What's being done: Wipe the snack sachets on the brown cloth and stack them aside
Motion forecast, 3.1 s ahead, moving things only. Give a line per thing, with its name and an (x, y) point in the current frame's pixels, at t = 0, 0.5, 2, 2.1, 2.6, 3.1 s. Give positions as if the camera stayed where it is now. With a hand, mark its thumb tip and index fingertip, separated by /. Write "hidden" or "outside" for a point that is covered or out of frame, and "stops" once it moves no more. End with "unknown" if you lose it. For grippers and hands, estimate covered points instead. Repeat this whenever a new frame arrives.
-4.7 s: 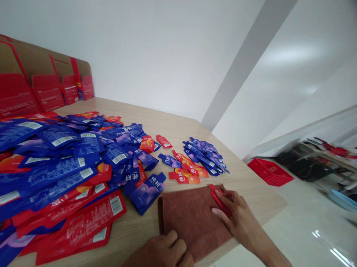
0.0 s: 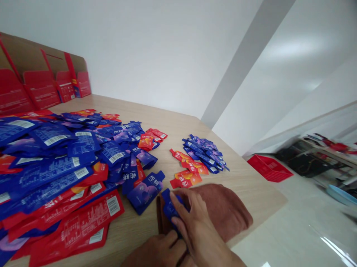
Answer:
blue snack sachet: (174, 208) (222, 194) (226, 195) (231, 197) (176, 214) (220, 195)
right hand: (176, 215)/(168, 196) (218, 199)/(212, 192) (233, 201)/(222, 186) (235, 198)/(227, 184) (176, 231)/(164, 215) (220, 202)/(215, 193)

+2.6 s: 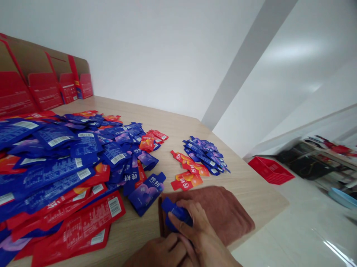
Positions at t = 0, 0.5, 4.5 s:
blue snack sachet: (177, 215) (221, 197) (156, 135)
right hand: (177, 233)/(165, 217) (221, 204)/(216, 195) unknown

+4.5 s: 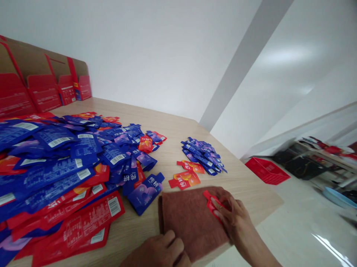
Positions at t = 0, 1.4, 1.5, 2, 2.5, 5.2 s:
red and orange snack sachet: hidden (219, 202) (223, 201) (178, 211) (203, 207) (148, 133)

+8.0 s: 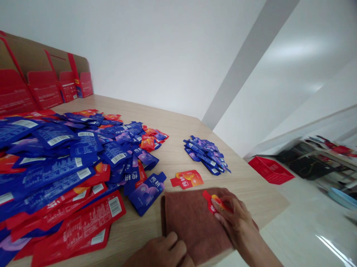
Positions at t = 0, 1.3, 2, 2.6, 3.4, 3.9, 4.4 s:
red and orange snack sachet: (218, 205) (209, 204) (203, 222) (209, 207) (201, 173) (141, 138) (141, 139)
right hand: (216, 211)/(209, 202) (208, 212)/(200, 201) (207, 205)/(201, 190) (209, 211)/(202, 202) (204, 168)/(203, 166) (145, 135)/(146, 136) (191, 186)/(183, 177)

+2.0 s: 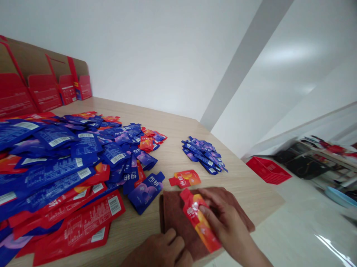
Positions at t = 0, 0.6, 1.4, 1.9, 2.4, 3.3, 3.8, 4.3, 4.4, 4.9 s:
red and orange snack sachet: (200, 219) (207, 205) (198, 171) (141, 140) stops
red and orange snack sachet: (186, 179) (186, 179) (186, 179) (186, 179) (183, 179) (178, 205) (219, 194) (229, 190) (222, 198) (188, 201)
right hand: (205, 202)/(198, 189) (206, 209)/(200, 201) (201, 167)/(200, 165) (144, 136)/(145, 137) (189, 186)/(181, 177) (177, 218)/(168, 203) (217, 199)/(213, 193) (237, 192)/(228, 176) (225, 190)/(219, 173) (188, 213)/(175, 198)

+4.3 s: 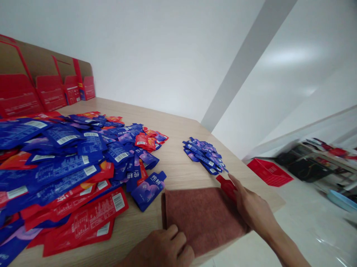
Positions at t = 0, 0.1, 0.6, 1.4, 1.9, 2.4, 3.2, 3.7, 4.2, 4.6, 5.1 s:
red and orange snack sachet: (229, 190) (222, 196) (189, 199) (230, 197) (182, 207) (221, 194) (166, 157) stops
blue snack sachet: hidden hidden hidden hidden hidden (211, 168) (211, 168) (209, 166) (209, 158) (175, 197) (208, 186)
right hand: (237, 192)/(228, 176) (225, 189)/(219, 173) (188, 211)/(176, 196) (232, 190)/(225, 177) (179, 222)/(170, 206) (219, 200)/(217, 187) (164, 153)/(164, 152) (205, 158)/(208, 150) (212, 153)/(208, 149) (172, 211)/(161, 191) (206, 193)/(197, 178)

